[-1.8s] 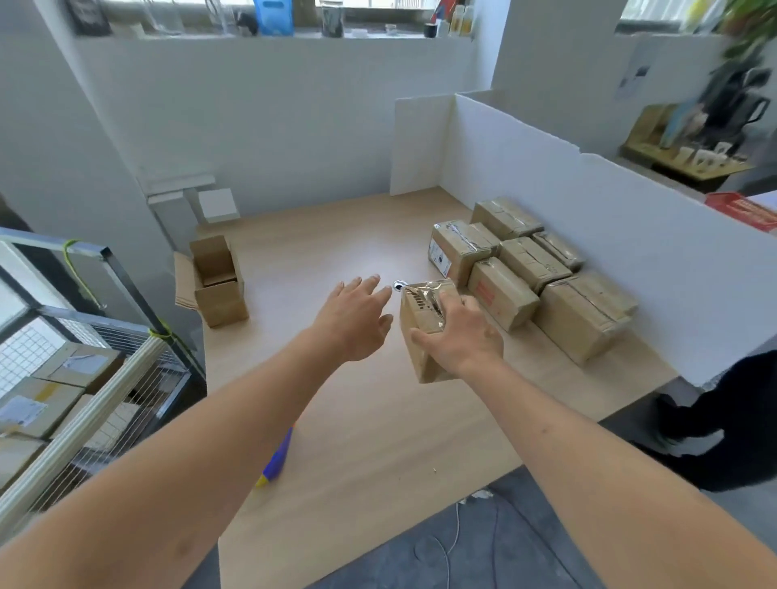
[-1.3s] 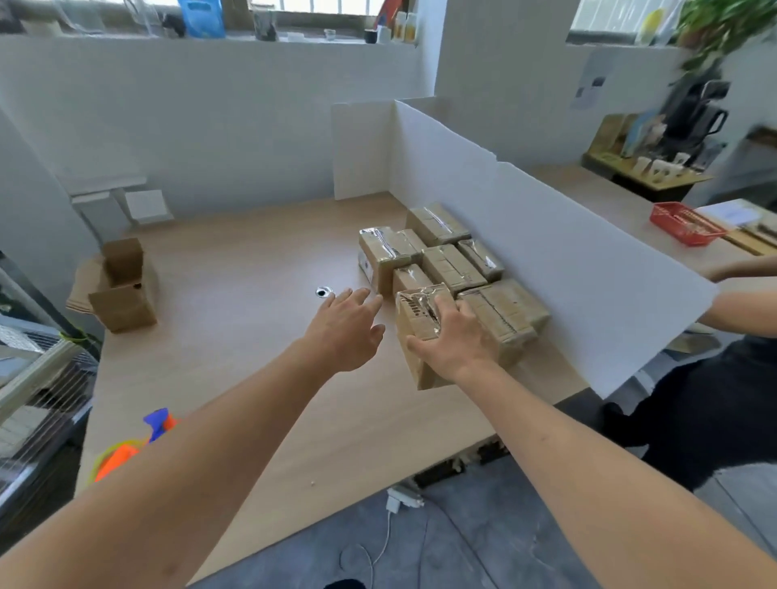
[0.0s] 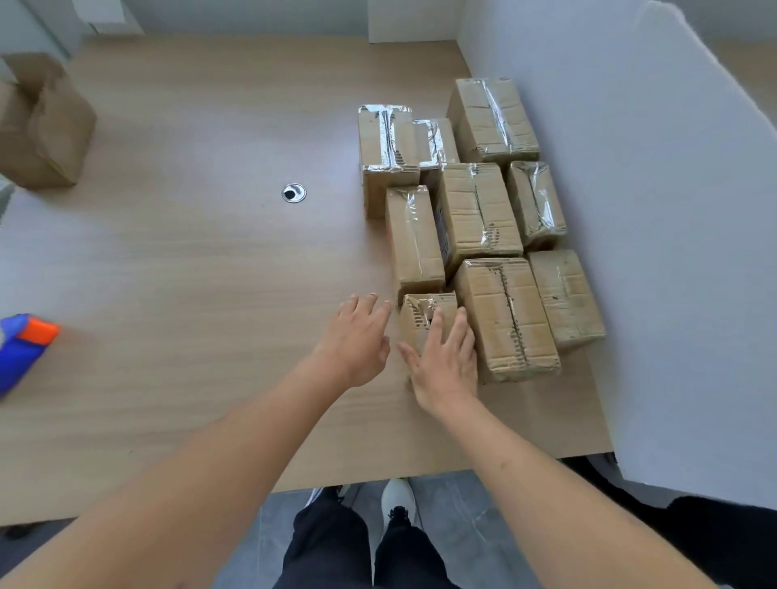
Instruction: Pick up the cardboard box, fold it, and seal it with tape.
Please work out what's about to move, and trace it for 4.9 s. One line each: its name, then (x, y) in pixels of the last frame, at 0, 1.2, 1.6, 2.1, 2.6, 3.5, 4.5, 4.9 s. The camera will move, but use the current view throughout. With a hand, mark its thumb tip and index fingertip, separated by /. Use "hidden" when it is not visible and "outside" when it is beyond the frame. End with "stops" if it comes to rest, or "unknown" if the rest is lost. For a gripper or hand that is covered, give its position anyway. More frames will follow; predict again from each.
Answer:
small taped cardboard box: (430, 330) (445, 336) stops
oblong cardboard box with torn flaps: (39, 124) (39, 124) (39, 124) (39, 124) (31, 128) (115, 262) (118, 359) (110, 362)
left hand: (384, 339)/(382, 301) outside outside outside outside (7, 295)/(43, 266) (29, 403)/(42, 347) (41, 391)/(41, 357)
right hand: (404, 338)/(446, 306) outside outside outside (8, 177)/outside (121, 295)/(96, 299) (145, 364)/(127, 314) (107, 331)/(131, 331)

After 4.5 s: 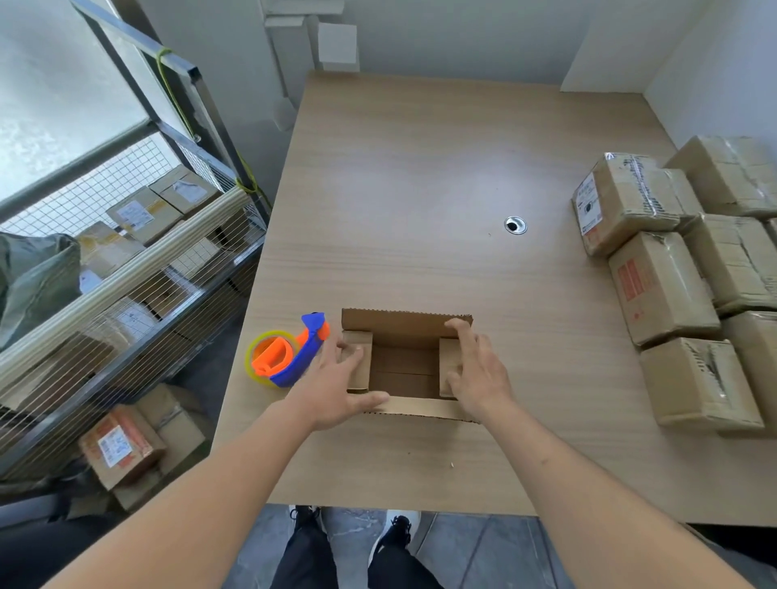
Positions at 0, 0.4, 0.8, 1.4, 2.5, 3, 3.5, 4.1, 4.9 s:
oblong cardboard box with torn flaps: (406, 364) (402, 367) (388, 364) (388, 357) (366, 357) (374, 357) (380, 355) (380, 355) (359, 357)
blue and orange tape dispenser: (287, 352) (287, 352) (287, 352) (287, 343) (320, 345) (330, 345) (334, 343) (330, 343) (323, 354)
left hand: (389, 398)/(358, 346) (377, 387)/(360, 355) (362, 374)/(350, 336) (299, 364)/(297, 314) (283, 358)/(338, 309) (340, 365)/(354, 309) (342, 363)/(354, 301) (343, 367)/(353, 301) (338, 338)/(367, 316)
right hand: (459, 375)/(449, 326) (444, 341)/(453, 343) (422, 381)/(418, 343) (408, 371)/(380, 336) (367, 351)/(363, 350) (390, 351)/(385, 353) (447, 349)/(445, 356) (431, 351)/(435, 342) (405, 339)/(421, 316)

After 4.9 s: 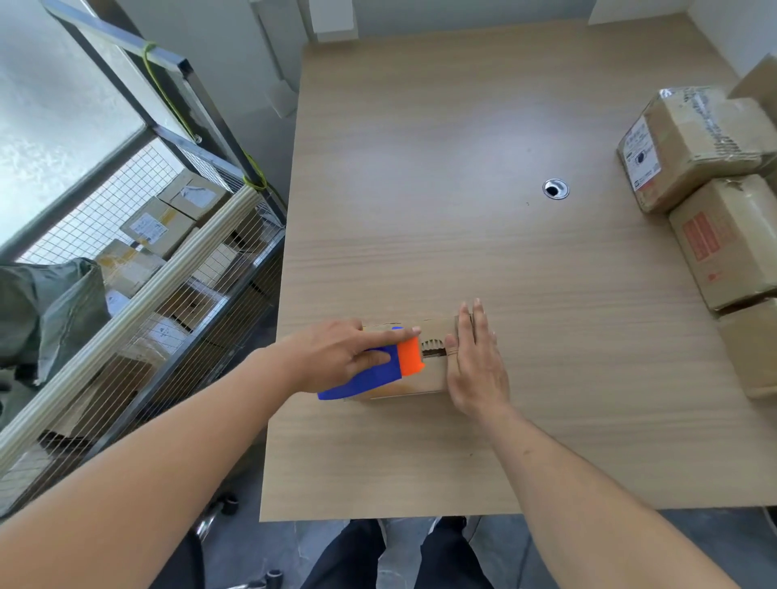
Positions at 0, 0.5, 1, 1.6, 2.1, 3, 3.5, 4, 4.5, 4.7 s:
oblong cardboard box with torn flaps: (407, 361) (402, 357) (426, 347) (430, 341) (431, 340) (377, 307) (361, 311) stops
blue and orange tape dispenser: (370, 366) (276, 369) (309, 373) (302, 382) (313, 385) (287, 329) (293, 359) (279, 401) (278, 388) (287, 385)
left hand: (387, 348)/(416, 320) (292, 353)/(323, 340) (323, 350)/(349, 334) (310, 364)/(335, 346) (332, 359)/(349, 351) (288, 356)/(291, 291) (286, 377)/(306, 311) (280, 385)/(305, 352) (282, 370)/(305, 345) (292, 369)/(313, 343)
right hand: (454, 335)/(467, 307) (448, 336)/(466, 309) (416, 338)/(425, 314) (373, 351)/(404, 307) (369, 356)/(402, 308) (366, 373)/(368, 316) (331, 342)/(324, 340) (390, 352)/(386, 353) (424, 347)/(424, 343) (422, 349)/(418, 343)

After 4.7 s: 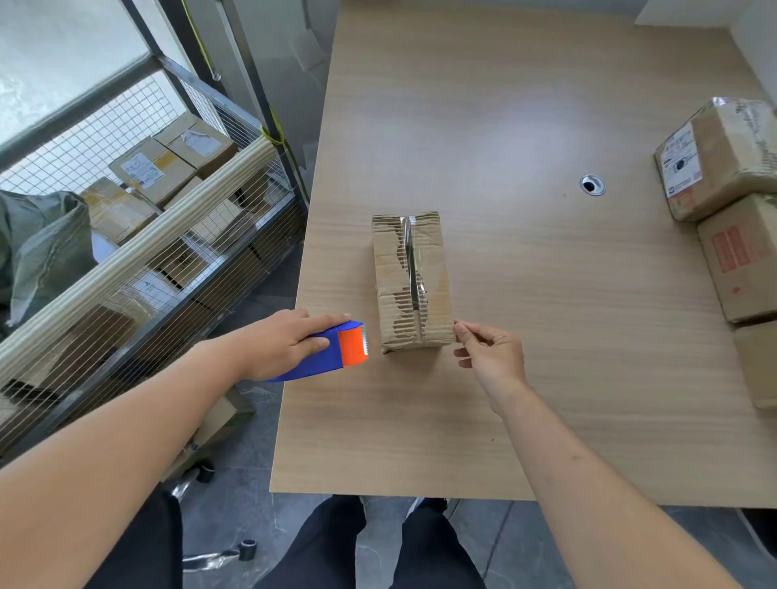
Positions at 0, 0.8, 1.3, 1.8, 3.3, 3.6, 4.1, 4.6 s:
oblong cardboard box with torn flaps: (412, 282) (405, 276) (403, 273) (403, 275) (448, 297) (418, 272) (408, 271) (408, 271)
blue and orange tape dispenser: (318, 351) (335, 354) (311, 360) (339, 344) (320, 292) (320, 299) (322, 309) (329, 323)
left hand: (325, 336)/(348, 310) (339, 339)/(360, 309) (312, 342)/(333, 315) (348, 324)/(337, 330) (314, 316)/(334, 265) (313, 322)/(336, 276) (313, 336)/(343, 295) (319, 348)/(354, 309)
right hand: (459, 328)/(456, 322) (413, 344)/(422, 322) (381, 337)/(391, 291) (379, 337)/(387, 292) (378, 317)/(437, 284) (386, 332)/(400, 268) (363, 329)/(363, 309) (373, 321)/(372, 315)

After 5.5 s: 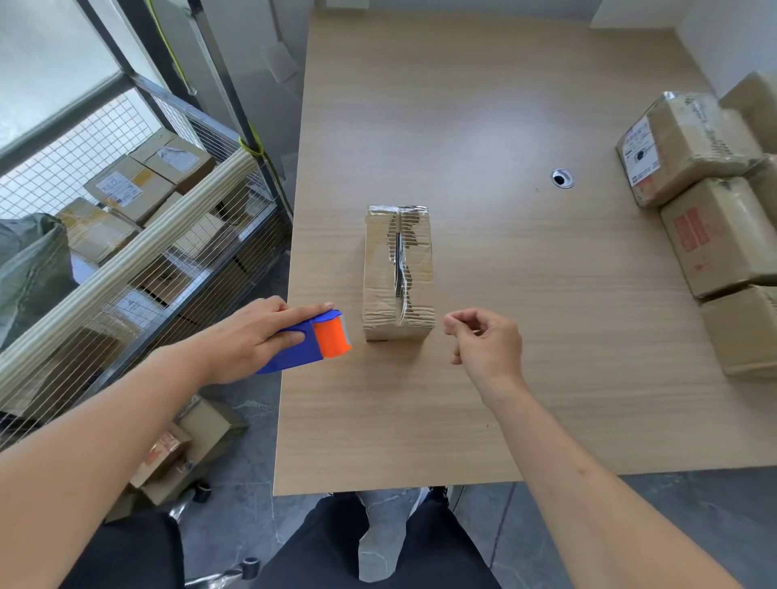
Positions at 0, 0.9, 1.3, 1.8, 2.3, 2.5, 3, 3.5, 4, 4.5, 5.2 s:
oblong cardboard box with torn flaps: (398, 272) (398, 272) (391, 262) (388, 257) (389, 255) (387, 256) (389, 257) (395, 259) (410, 268) (428, 278) (427, 285)
blue and orange tape dispenser: (303, 342) (318, 331) (331, 334) (333, 335) (313, 347) (290, 354) (337, 342) (317, 324) (313, 328) (317, 337) (317, 337)
left hand: (300, 330)/(327, 297) (324, 313)/(348, 290) (333, 317)/(355, 292) (334, 319)/(354, 292) (316, 329)/(339, 306) (297, 331)/(319, 310) (339, 322)/(331, 328) (344, 321)/(328, 288) (355, 320)/(362, 291) (408, 350)/(410, 332) (418, 353)/(416, 336)
right hand: (449, 322)/(448, 323) (433, 316)/(454, 277) (390, 319)/(397, 281) (378, 319)/(393, 276) (377, 321)/(384, 277) (376, 320)/(383, 276) (372, 319)/(380, 275) (368, 321)/(381, 278) (378, 343)/(395, 289) (453, 324)/(454, 316) (460, 333)/(469, 307)

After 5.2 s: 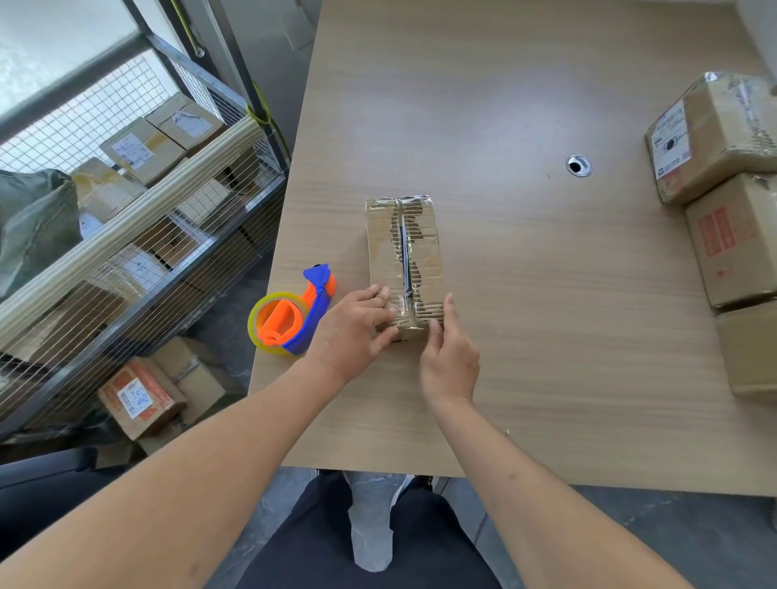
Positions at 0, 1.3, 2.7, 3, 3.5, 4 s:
oblong cardboard box with torn flaps: (404, 266) (411, 268) (449, 277) (437, 280) (429, 280) (417, 274)
left hand: (392, 337)/(391, 319) (380, 333)/(402, 314) (391, 301)/(418, 261) (399, 316)/(411, 275) (381, 343)/(407, 317) (400, 342)/(407, 299)
right hand: (438, 320)/(451, 294) (412, 335)/(423, 284) (484, 333)/(476, 282) (459, 328)/(447, 271) (435, 319)/(438, 262) (418, 359)/(418, 301)

